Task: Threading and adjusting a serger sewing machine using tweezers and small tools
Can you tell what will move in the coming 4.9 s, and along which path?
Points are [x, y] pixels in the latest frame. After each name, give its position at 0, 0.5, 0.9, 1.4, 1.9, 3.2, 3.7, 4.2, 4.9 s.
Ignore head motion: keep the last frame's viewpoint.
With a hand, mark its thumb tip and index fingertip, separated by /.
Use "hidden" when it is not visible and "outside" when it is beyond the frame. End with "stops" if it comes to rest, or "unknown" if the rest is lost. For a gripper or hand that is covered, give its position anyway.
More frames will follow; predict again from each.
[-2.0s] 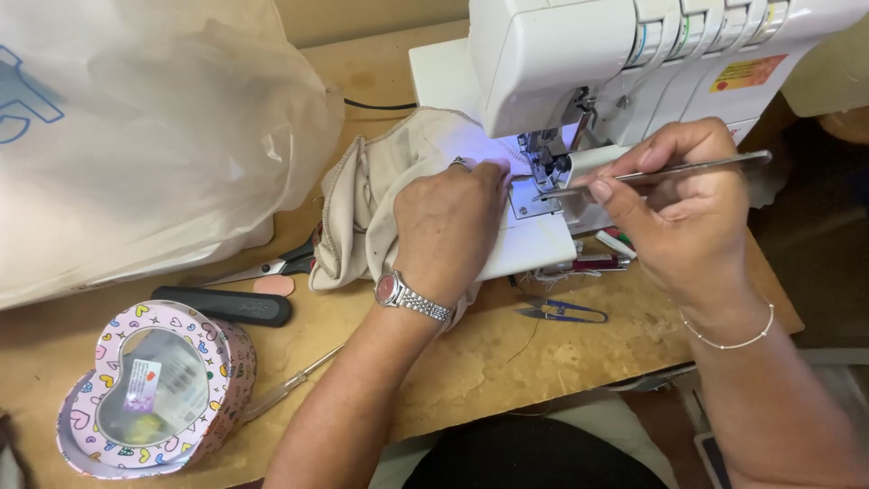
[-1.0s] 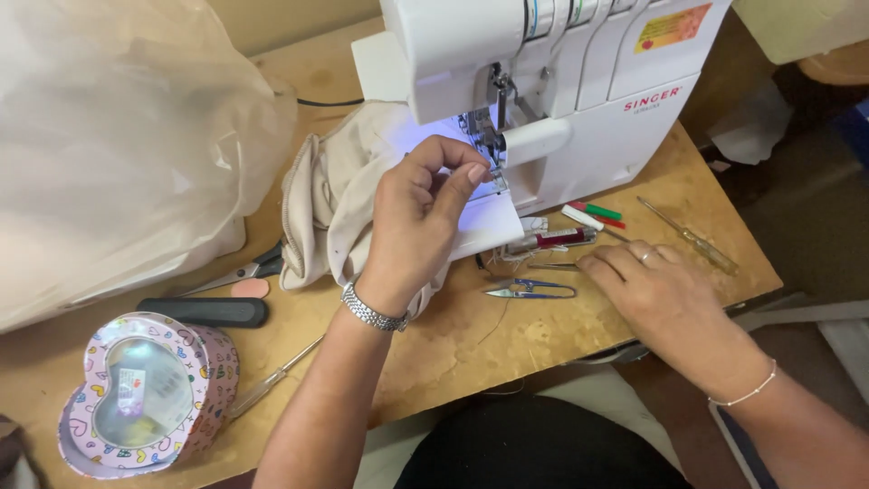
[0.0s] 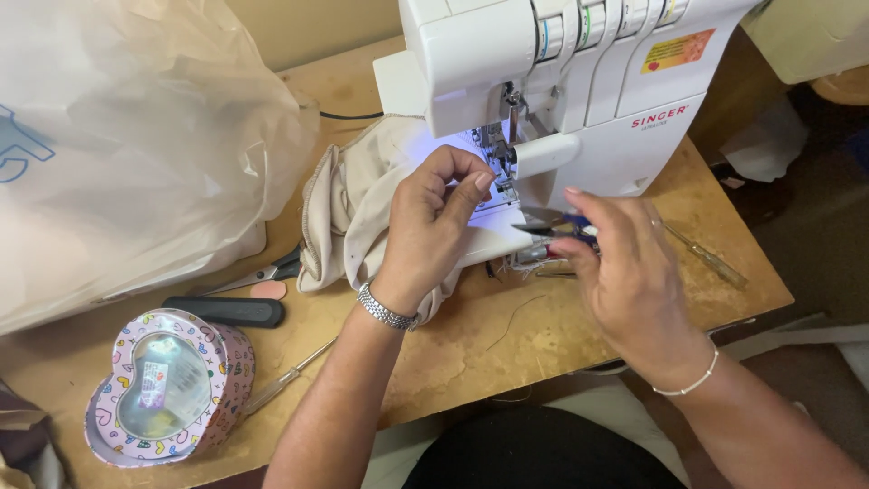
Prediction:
blue thread snips: [563, 228] [571, 273] [538, 299] [561, 294] stops
left hand: [486, 174]/[486, 185] [475, 221]/[483, 224] [503, 321]/[504, 323] [444, 175]/[415, 133] [444, 189]/[417, 148] [327, 17]/[420, 24] outside/[422, 49] [553, 256]/[527, 224] [506, 254]/[484, 259]
right hand: [552, 241]/[571, 193] [566, 302]/[585, 257] [540, 297]/[539, 270] [519, 277]/[510, 269] [511, 295]/[504, 286] [570, 387]/[565, 361] [585, 395]/[576, 369] [727, 243]/[723, 237] [712, 276]/[720, 247]

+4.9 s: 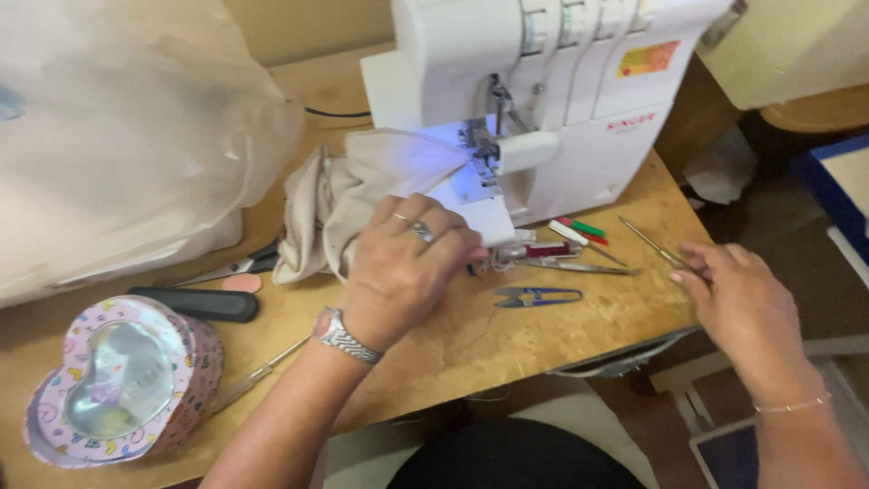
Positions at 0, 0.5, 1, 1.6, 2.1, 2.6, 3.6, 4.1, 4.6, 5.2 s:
amber-handled screwdriver: [669, 255] [629, 224] [568, 166] [547, 167] [543, 166] [539, 163] [546, 163] [541, 160] [539, 160] [534, 157]
left hand: [488, 239]/[467, 244] [530, 295]/[516, 275] [469, 152]/[465, 152] [481, 161]/[462, 162] [482, 161]/[459, 162] [480, 161]/[458, 161] [521, 196]/[466, 178] [525, 199]/[464, 180] [522, 198]/[464, 181] [518, 197]/[464, 183]
right hand: [678, 279]/[684, 252] [638, 247]/[642, 217] [570, 184]/[566, 157] [550, 173]/[544, 156] [546, 168]/[540, 152] [543, 165]/[535, 152] [551, 165]/[539, 153] [543, 162]/[535, 147] [544, 162]/[535, 149] [540, 167]/[536, 137]

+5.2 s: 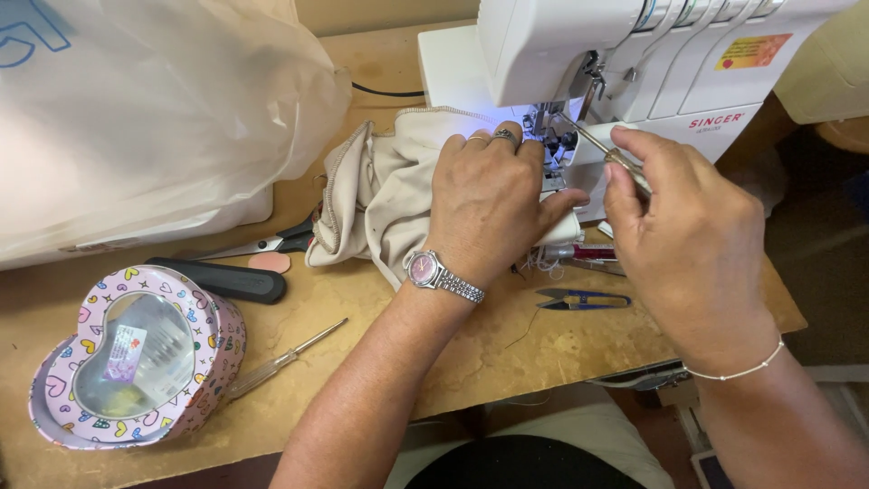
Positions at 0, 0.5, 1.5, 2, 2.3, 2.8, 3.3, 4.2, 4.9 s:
amber-handled screwdriver: [612, 155] [577, 135] [575, 136] [584, 139] [620, 170] [704, 278] [673, 272] [685, 259] [695, 268]
left hand: [580, 198]/[523, 178] [583, 203]/[521, 184] [584, 201]/[524, 181] [582, 198]/[519, 179] [586, 188]/[524, 172] [549, 142]/[543, 131] [542, 140]/[534, 131] [539, 145]/[537, 137] [542, 146]/[534, 141]
right hand: [620, 166]/[620, 133] [614, 173]/[595, 147] [619, 165]/[588, 143] [593, 137]/[587, 143] [647, 178]/[644, 169] [729, 286]/[731, 266] [701, 285]/[703, 259] [692, 261]/[692, 238] [578, 163]/[569, 151]

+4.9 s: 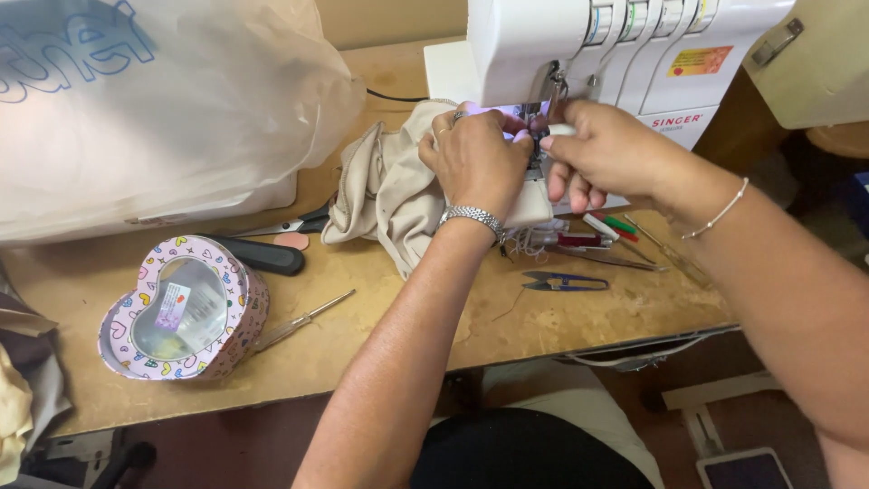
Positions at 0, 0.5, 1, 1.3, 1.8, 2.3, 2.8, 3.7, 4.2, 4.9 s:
sewing machine needle: hidden hidden hidden hidden [494, 285] [462, 322] [453, 316] [453, 317] [450, 315] [463, 318]
left hand: [522, 137]/[517, 134] [522, 132]/[519, 130] [520, 126]/[516, 128] [511, 123]/[509, 123] [473, 280]/[484, 281] [441, 312]/[447, 319] [440, 306]/[446, 316] [435, 303]/[439, 317] [436, 303]/[436, 316] [451, 315]/[453, 314]
right hand: [547, 150]/[545, 142] [540, 162]/[539, 131] [574, 154]/[565, 126] [556, 162]/[554, 136] [520, 312]/[509, 290] [488, 338]/[476, 331] [485, 334]/[473, 328] [477, 330]/[465, 323] [472, 325]/[462, 322] [474, 319]/[475, 328]

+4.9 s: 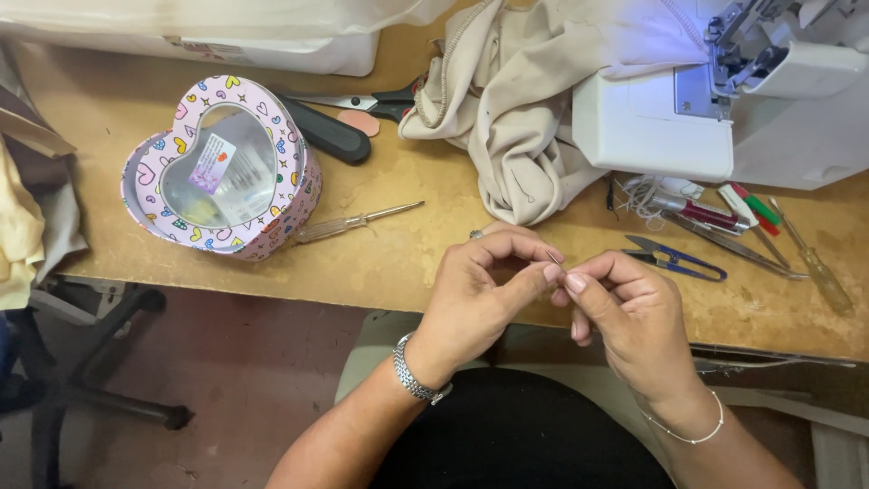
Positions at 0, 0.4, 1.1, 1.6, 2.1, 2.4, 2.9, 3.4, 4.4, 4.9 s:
sewing machine needle: [562, 274] [568, 274] [616, 294] [640, 320] [757, 435] hidden hidden hidden hidden hidden
heart-shaped lid with clear window: [216, 164] [216, 164] [216, 164] [216, 164] [216, 164] [216, 164] [216, 164] [283, 149] [64, 110] [64, 135]
heart-shaped patterned box base: [230, 177] [230, 177] [230, 177] [230, 177] [230, 177] [230, 177] [230, 177] [230, 177] [255, 180] [230, 185]
left hand: [557, 268]/[556, 268] [564, 264]/[571, 264] [559, 232]/[583, 227] [596, 233]/[567, 160] [463, 174]/[467, 175] [551, 253]/[555, 222] [395, 278]/[385, 254] [236, 138]/[156, 59] outside [145, 160]/[123, 141]
right hand: [570, 278]/[565, 288] [573, 282]/[574, 286] [631, 312]/[618, 323] [658, 340]/[644, 352] [782, 446]/[776, 457] [661, 430]/[658, 448] [693, 366]/[686, 369] unknown

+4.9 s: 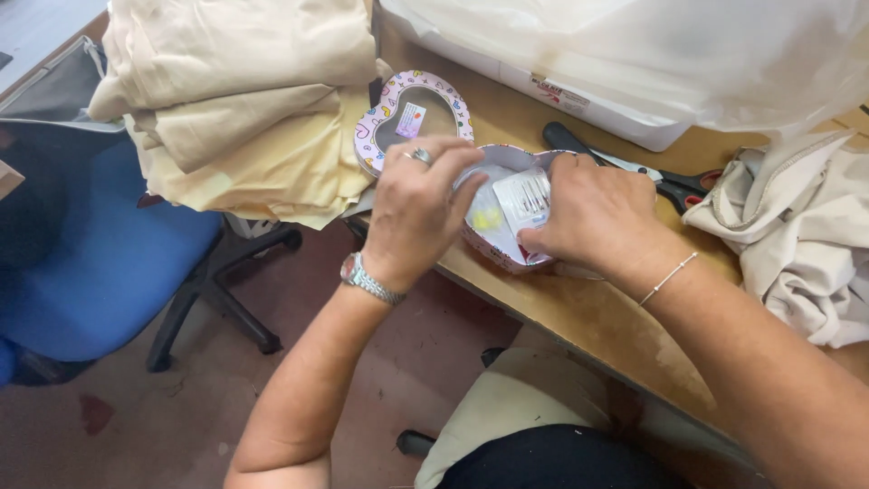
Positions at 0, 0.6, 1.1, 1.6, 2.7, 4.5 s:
heart-shaped patterned box base: [517, 206] [535, 219] stops
Singer needle pack: [525, 205] [533, 182] [531, 168] [536, 166] [538, 167] [585, 210]
left hand: [482, 169]/[481, 152] [518, 171]/[504, 123] [514, 160]/[500, 143] [523, 166]/[509, 151] [522, 167]/[510, 158] outside
right hand: [511, 234]/[563, 181] [543, 191]/[545, 182] [544, 191]/[543, 184] [544, 189]/[547, 188] [545, 189]/[549, 193] unknown

